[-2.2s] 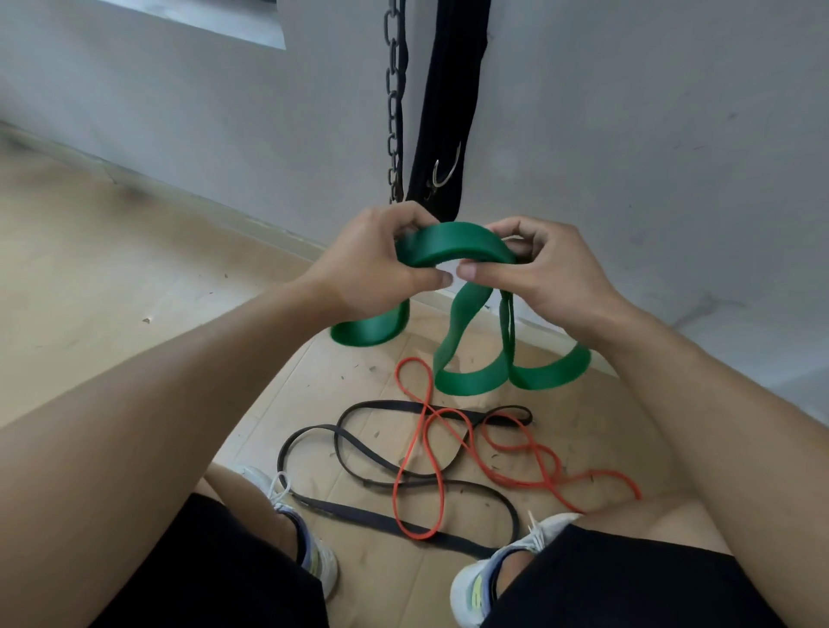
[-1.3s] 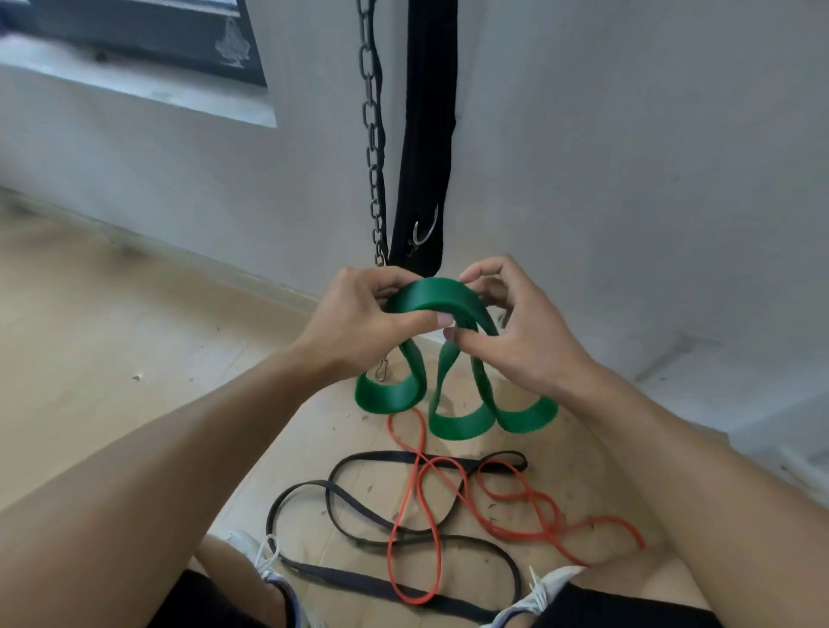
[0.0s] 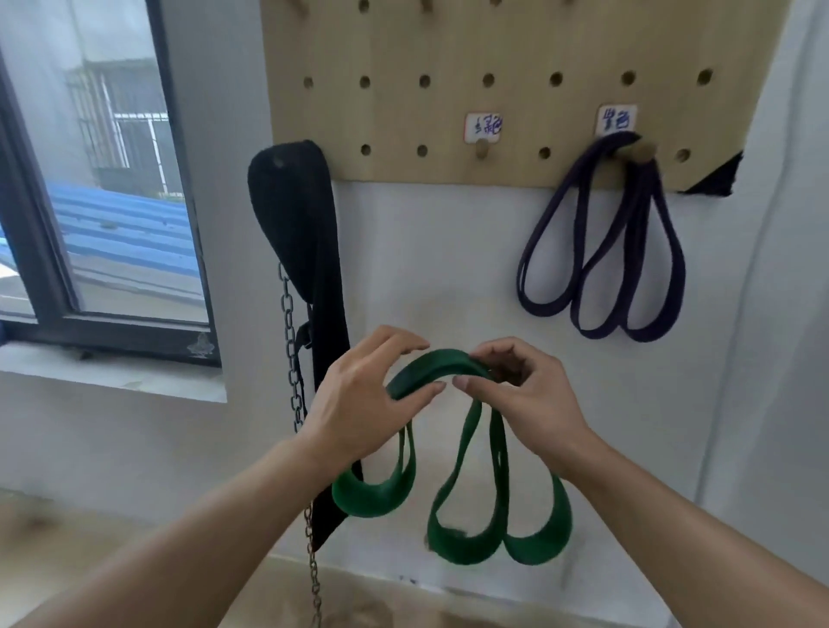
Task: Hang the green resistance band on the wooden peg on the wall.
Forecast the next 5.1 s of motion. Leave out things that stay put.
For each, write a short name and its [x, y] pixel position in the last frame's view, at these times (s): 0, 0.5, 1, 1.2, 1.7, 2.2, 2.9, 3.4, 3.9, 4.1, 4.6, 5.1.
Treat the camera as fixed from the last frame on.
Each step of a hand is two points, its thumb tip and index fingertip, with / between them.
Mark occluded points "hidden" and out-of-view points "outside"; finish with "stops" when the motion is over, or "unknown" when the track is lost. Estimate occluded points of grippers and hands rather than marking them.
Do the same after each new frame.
green resistance band: [440, 363] [482, 175] [468, 137] [466, 146] [476, 142] [482, 141] [481, 149] [483, 146] [482, 146] [482, 144] [481, 145] [476, 147]
left hand: [440, 382]/[424, 346] [472, 179]/[470, 160] [447, 157]/[453, 126] [444, 160]/[452, 152] [452, 150]/[457, 148] [455, 133]/[465, 140] [450, 146]/[449, 158] [451, 140]/[449, 144] [449, 141]/[461, 133] [451, 144]/[467, 125] [459, 156]/[459, 157] [445, 151]/[461, 154]
right hand: [458, 383]/[470, 364] [497, 180]/[504, 163] [466, 138]/[480, 122] [469, 136]/[481, 126] [495, 139]/[500, 115] [499, 172]/[500, 163] [492, 167]/[494, 152] [497, 166]/[499, 156] [501, 166]/[504, 155] [502, 165]/[505, 152] [504, 167]/[505, 157] [502, 153]/[498, 137]

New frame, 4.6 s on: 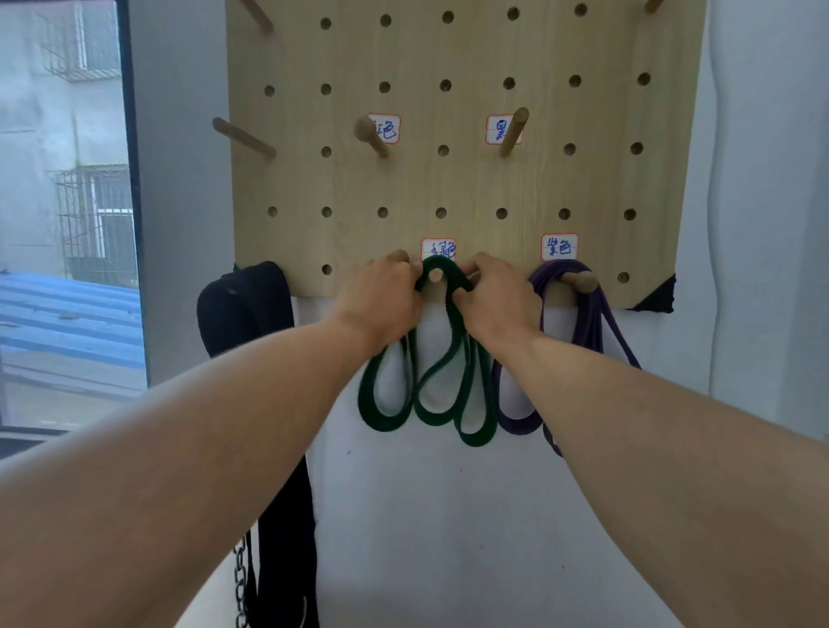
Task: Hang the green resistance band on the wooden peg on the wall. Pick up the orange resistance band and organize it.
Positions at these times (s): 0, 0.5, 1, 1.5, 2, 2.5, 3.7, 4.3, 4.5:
green resistance band: [439, 263] [435, 264] [434, 264] [428, 375] hidden hidden hidden hidden hidden
left hand: [416, 278]/[418, 276] [404, 270]/[419, 272] [393, 365]/[381, 314] outside outside outside outside outside outside
right hand: [461, 285]/[461, 276] [458, 273]/[453, 258] [453, 315]/[454, 288] outside outside outside outside outside outside

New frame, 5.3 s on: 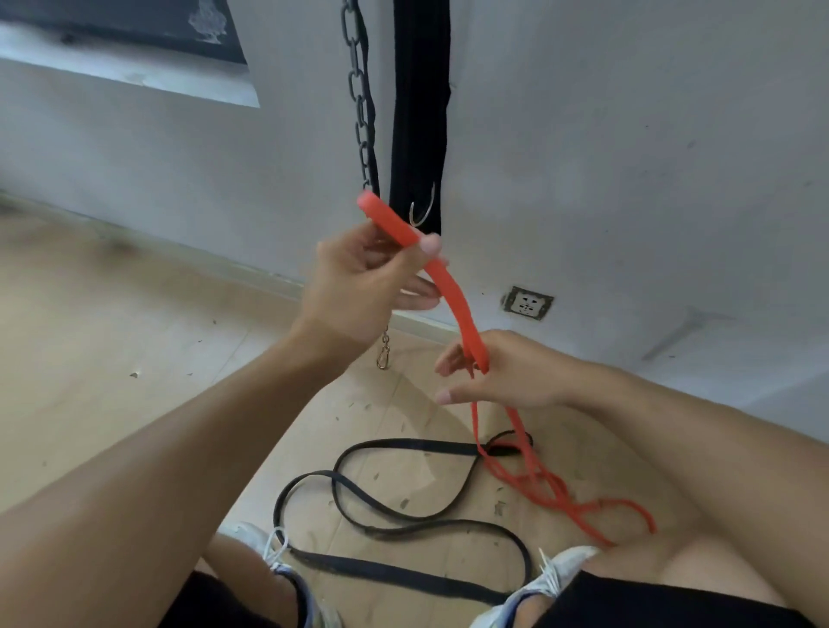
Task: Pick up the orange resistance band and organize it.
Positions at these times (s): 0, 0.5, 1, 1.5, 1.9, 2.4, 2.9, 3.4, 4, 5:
orange resistance band: [479, 356] [470, 318] [443, 376] [450, 414] [443, 345] [438, 348] [437, 345] [442, 330] [439, 345] [437, 342]
left hand: [433, 244]/[430, 251] [230, 178]/[243, 190] [326, 227]/[325, 236] [450, 323]/[445, 332] [429, 391]/[424, 377] [403, 365]/[404, 350] [402, 357]/[410, 348] [400, 348]/[396, 339] [449, 345]/[439, 341] [440, 336]/[421, 338]
right hand: [433, 398]/[434, 372] [472, 341]/[476, 338] [445, 397]/[472, 398] [426, 364]/[456, 386] [451, 324]/[446, 361] [465, 329]/[449, 357] [465, 334]/[486, 362] [453, 356]/[460, 327] [429, 356]/[435, 324] [436, 361]/[450, 357]

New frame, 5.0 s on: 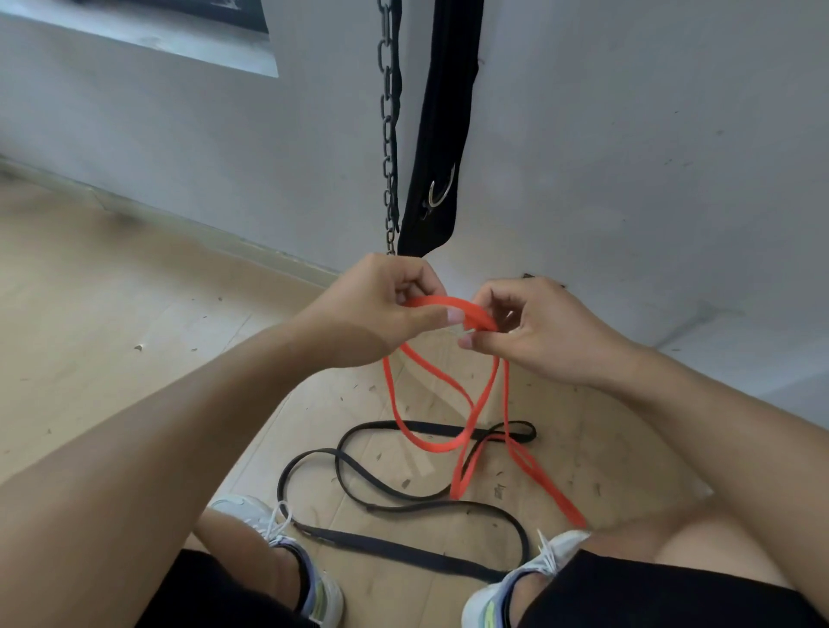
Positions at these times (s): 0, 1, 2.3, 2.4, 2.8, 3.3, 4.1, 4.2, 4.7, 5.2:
orange resistance band: [473, 313] [473, 295] [474, 263] [482, 261] [467, 242] [465, 267] [459, 269] [459, 267] [462, 283] [440, 298]
left hand: [464, 313]/[444, 316] [460, 286]/[452, 309] [459, 248]/[448, 285] [460, 249]/[453, 280] [422, 222]/[422, 253] [493, 284]/[464, 288] [478, 280]/[458, 290] [475, 277]/[456, 284] [495, 291]/[457, 301] [421, 255]/[383, 267]
right hand: [456, 339]/[471, 336] [458, 323]/[464, 287] [476, 286]/[466, 274] [481, 285]/[471, 263] [474, 306]/[491, 304] [476, 324]/[487, 296] [467, 306]/[469, 308] [467, 306]/[470, 311] [460, 297]/[462, 287] [469, 353]/[473, 347]

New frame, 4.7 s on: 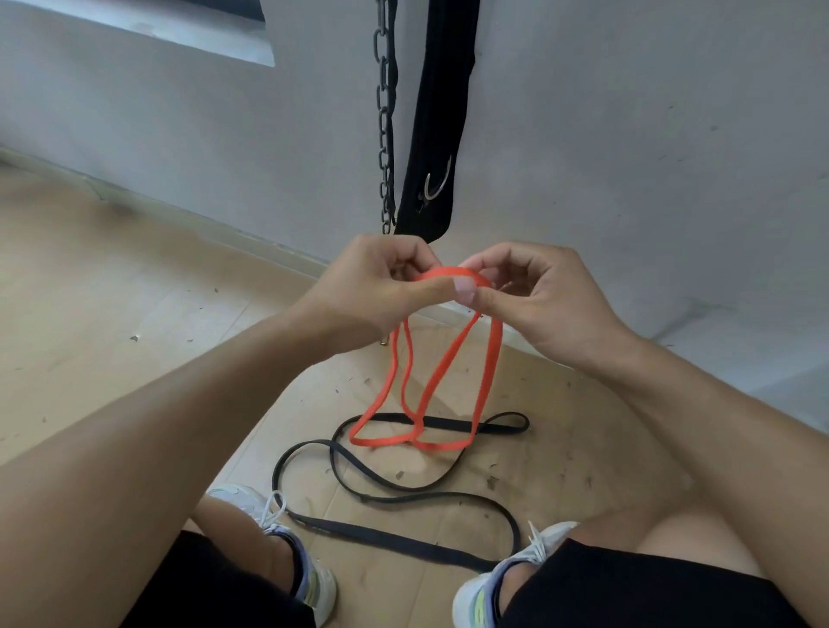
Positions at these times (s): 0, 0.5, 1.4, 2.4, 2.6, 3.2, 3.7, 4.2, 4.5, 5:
orange resistance band: [453, 273] [433, 289] [452, 300] [425, 271] [435, 271] [430, 282] [375, 257] [366, 267] [382, 272] [398, 309]
left hand: [486, 281]/[449, 291] [414, 245]/[376, 256] [447, 280]/[419, 310] [406, 248]/[391, 288] [433, 252]/[415, 301] [431, 270]/[418, 297] [362, 240]/[362, 263] [347, 252]/[350, 268] [366, 255]/[371, 275] [440, 282]/[423, 306]
right hand: [452, 287]/[454, 277] [462, 344]/[465, 338] [448, 320]/[468, 293] [467, 325]/[463, 324] [460, 303]/[455, 300] [481, 370]/[460, 361] [529, 348]/[533, 349] [573, 312]/[549, 295] [565, 294]/[571, 286] [462, 328]/[453, 280]

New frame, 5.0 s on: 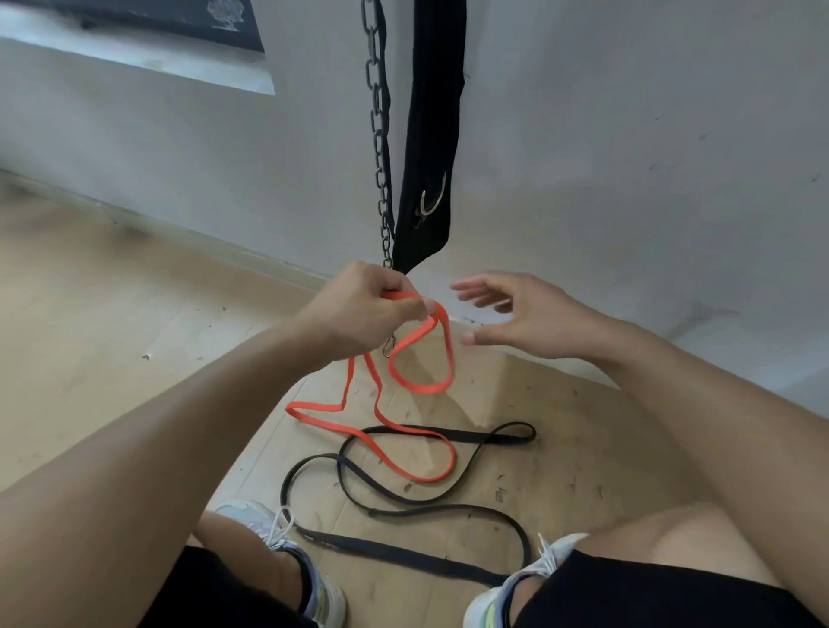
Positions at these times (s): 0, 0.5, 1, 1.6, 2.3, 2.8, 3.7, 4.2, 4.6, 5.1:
orange resistance band: [395, 324] [412, 286] [389, 255] [440, 325] [446, 325] [437, 311] [435, 325] [444, 311] [445, 291] [441, 292]
left hand: [436, 297]/[420, 320] [446, 302]/[423, 316] [400, 260]/[396, 273] [425, 283]/[456, 264] [408, 246]/[422, 219] [382, 217]/[374, 176] [422, 316]/[371, 375] [440, 280]/[448, 306] [438, 255]/[441, 265] [429, 234]/[437, 234]
right hand: [459, 341]/[450, 293] [454, 287]/[443, 271] [523, 346]/[521, 340] [381, 365]/[385, 322] [417, 324]/[414, 331] [416, 327]/[417, 315] [421, 316]/[419, 314] [426, 306]/[418, 300] [435, 304]/[427, 295] [425, 337]/[423, 334]

